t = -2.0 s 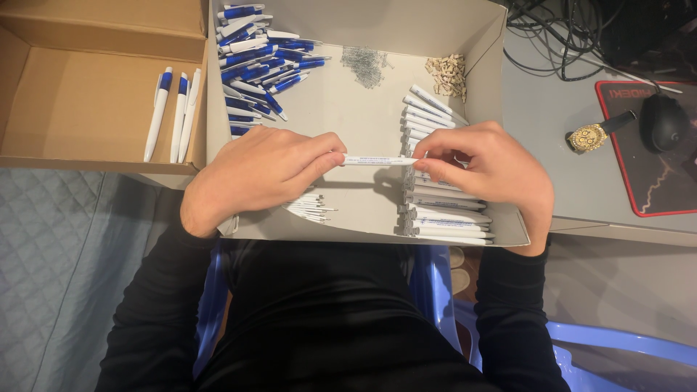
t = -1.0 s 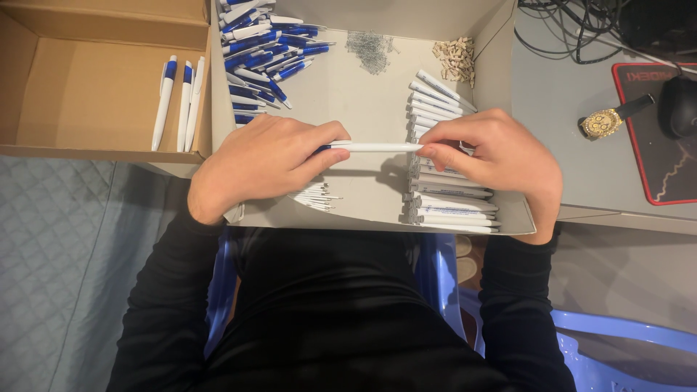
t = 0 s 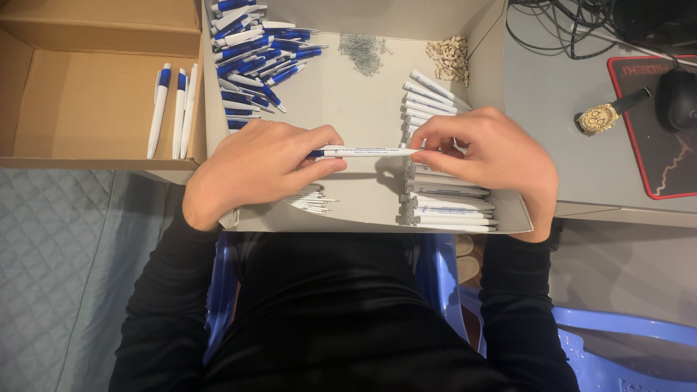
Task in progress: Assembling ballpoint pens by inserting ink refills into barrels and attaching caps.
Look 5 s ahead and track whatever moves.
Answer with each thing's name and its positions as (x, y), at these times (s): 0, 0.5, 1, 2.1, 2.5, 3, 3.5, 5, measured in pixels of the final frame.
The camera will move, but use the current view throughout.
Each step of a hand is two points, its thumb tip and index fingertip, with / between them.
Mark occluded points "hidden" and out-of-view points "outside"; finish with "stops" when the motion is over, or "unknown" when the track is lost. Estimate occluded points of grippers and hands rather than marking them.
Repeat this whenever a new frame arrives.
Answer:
left hand: (338, 163)/(327, 159) (336, 161)/(328, 159) (337, 156)/(324, 160) (338, 162)/(329, 160) (336, 162)/(330, 159) (337, 155)/(323, 161) (331, 147)/(332, 162) (334, 158)/(329, 163)

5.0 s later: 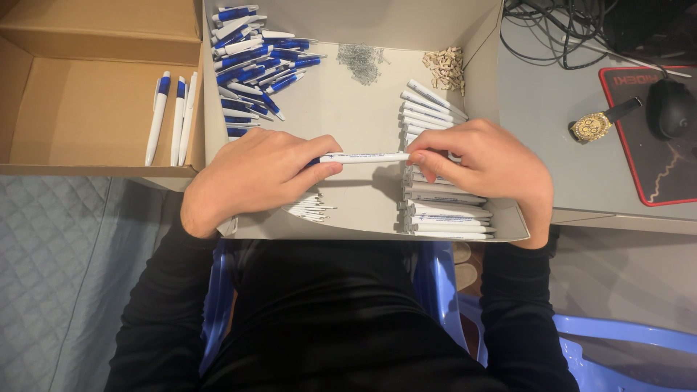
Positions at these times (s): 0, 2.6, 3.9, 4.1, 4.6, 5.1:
white ballpoint pen with blue cap: (357, 158) (121, 43) (150, 90) (158, 103) stops
left hand: (333, 166)/(327, 171) outside/(56, 25) (232, 45)/(220, 40) (291, 150)/(286, 140) (264, 174)/(271, 182) (278, 179)/(276, 184)
right hand: (418, 154)/(415, 170) (416, 167)/(431, 183) (427, 159)/(409, 169) stops

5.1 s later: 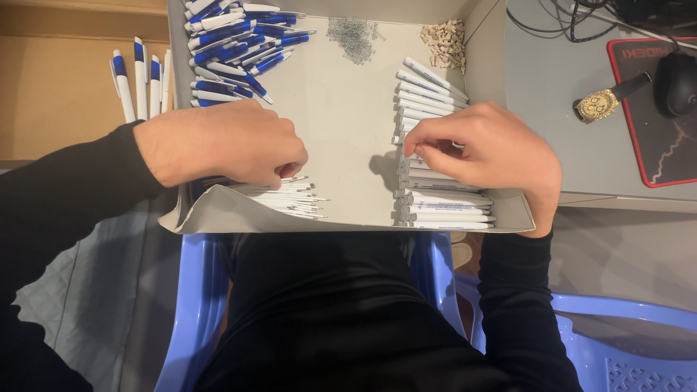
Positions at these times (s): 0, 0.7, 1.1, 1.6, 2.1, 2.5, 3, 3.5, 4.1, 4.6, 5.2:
thin white ink refill: hidden (320, 64) (327, 54) (334, 43) (340, 33) (336, 36) (300, 77) (300, 84) (331, 84) (349, 60) (376, 82)
small metal spring: hidden hidden hidden hidden hidden hidden hidden hidden hidden (362, 79) (425, 116)
left hand: (267, 169)/(265, 175) (317, 65)/(307, 82) (335, 45)/(332, 45) (326, 44)/(317, 47) (329, 44)/(332, 40) (333, 44)/(316, 42) (295, 97)/(305, 83) (297, 97)/(288, 98) (334, 90)/(330, 86) (356, 72)/(350, 78) (419, 100)/(412, 105)
right hand: (426, 145)/(410, 157) (428, 144)/(410, 156) (429, 142)/(409, 154) (429, 143)/(410, 155) (429, 144)/(410, 155) (429, 143)/(410, 155) (428, 143)/(410, 155) (429, 144)/(409, 156) (429, 142)/(409, 153) (429, 140)/(410, 153) (419, 128)/(423, 142)

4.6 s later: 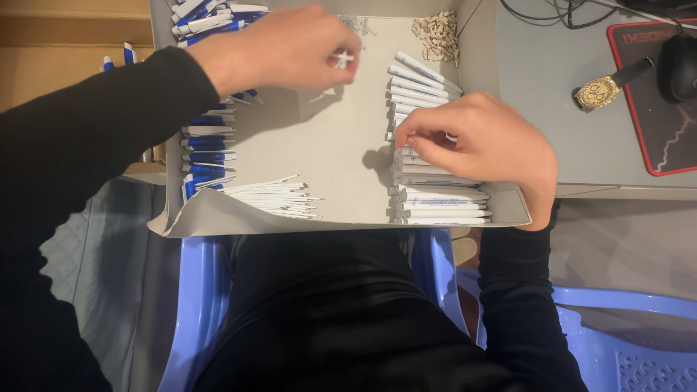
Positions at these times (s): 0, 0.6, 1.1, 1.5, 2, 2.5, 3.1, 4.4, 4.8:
thin white ink refill: (339, 58) (361, 79) (354, 111) (350, 125) (351, 132) (359, 132) (364, 125) (285, 51) (313, 76)
small metal spring: (353, 76) (414, 112) (399, 129) (403, 124) (396, 129) (396, 132) (400, 127) (315, 55) hidden
white pen barrel: (421, 68) (421, 68) (421, 68) (421, 68) (421, 68) (421, 68) (421, 68) (384, 73) (367, 87)
left hand: (346, 69)/(341, 75) (406, 96)/(399, 102) (396, 128)/(388, 138) (375, 119)/(384, 136) (366, 130)/(376, 158) (376, 130)/(387, 153) (387, 127)/(387, 142) (289, 54)/(287, 51) (286, 77)/(296, 74)
right hand: (421, 136)/(402, 149) (409, 124)/(414, 139) (415, 123)/(413, 142) (415, 124)/(420, 129) (407, 132)/(411, 134) (407, 134)/(409, 134) (408, 139)/(413, 139) (382, 85)/(381, 77) (360, 101)/(364, 93)

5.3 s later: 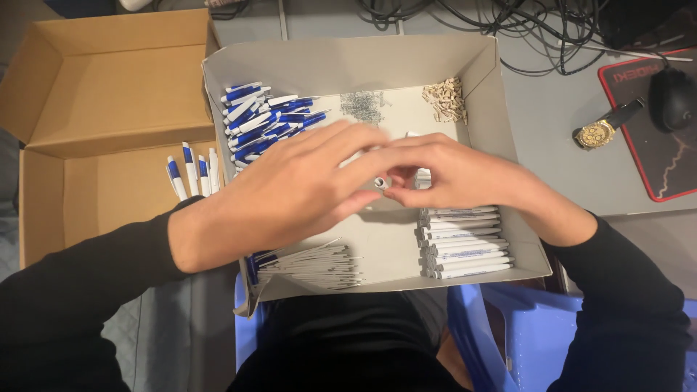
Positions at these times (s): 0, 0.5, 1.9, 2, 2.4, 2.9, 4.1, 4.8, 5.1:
white pen barrel: (386, 182) (388, 218) hidden hidden hidden hidden (388, 218) (389, 225) (388, 227)
left hand: (368, 197)/(397, 163) (367, 220)/(370, 224) (368, 222)/(358, 239) (374, 226)/(368, 240) (355, 226)/(368, 232) (377, 220)/(376, 223) (393, 228)/(388, 208) stops
right hand: (389, 193)/(369, 187) (394, 220)/(382, 216) (443, 95)/(447, 104) (446, 94)/(450, 105) (441, 96)/(447, 102) (442, 103)/(447, 101) (412, 214)/(404, 213) (403, 220)/(395, 224) (399, 220)/(391, 224)

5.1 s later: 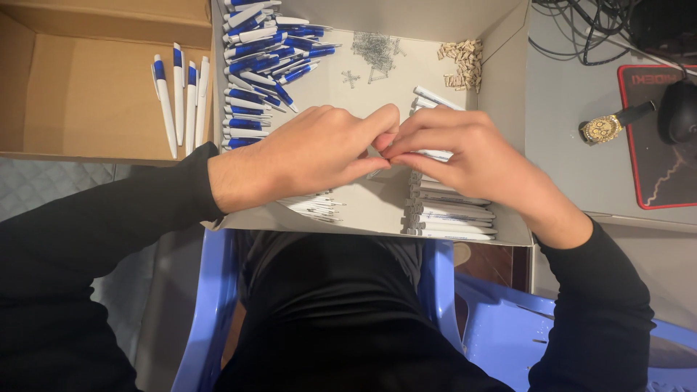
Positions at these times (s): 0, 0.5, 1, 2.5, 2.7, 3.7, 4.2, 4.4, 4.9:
white pen barrel: (381, 160) (379, 163) (380, 166) (412, 154) (412, 157) (415, 158) (414, 143) (412, 145) (403, 155)
blue pen cap with white clip: hidden hidden hidden (354, 150) (357, 154) (360, 153) (345, 140) (346, 142) (341, 155)
left hand: (380, 167)/(384, 140) (253, 75)/(252, 91) (264, 76)/(275, 88) (364, 165)/(369, 144) (367, 168)/(372, 147) (372, 162)/(378, 146) (360, 143)/(363, 137) (362, 146)/(369, 139) (368, 166)/(374, 146)
right hand: (394, 155)/(385, 157) (392, 163)/(383, 145) (392, 168)/(384, 156) (397, 158)/(381, 151) (394, 162)/(378, 155) (403, 164)/(390, 128) (446, 149)/(430, 139) (442, 149)/(424, 143) (443, 151)/(430, 169)

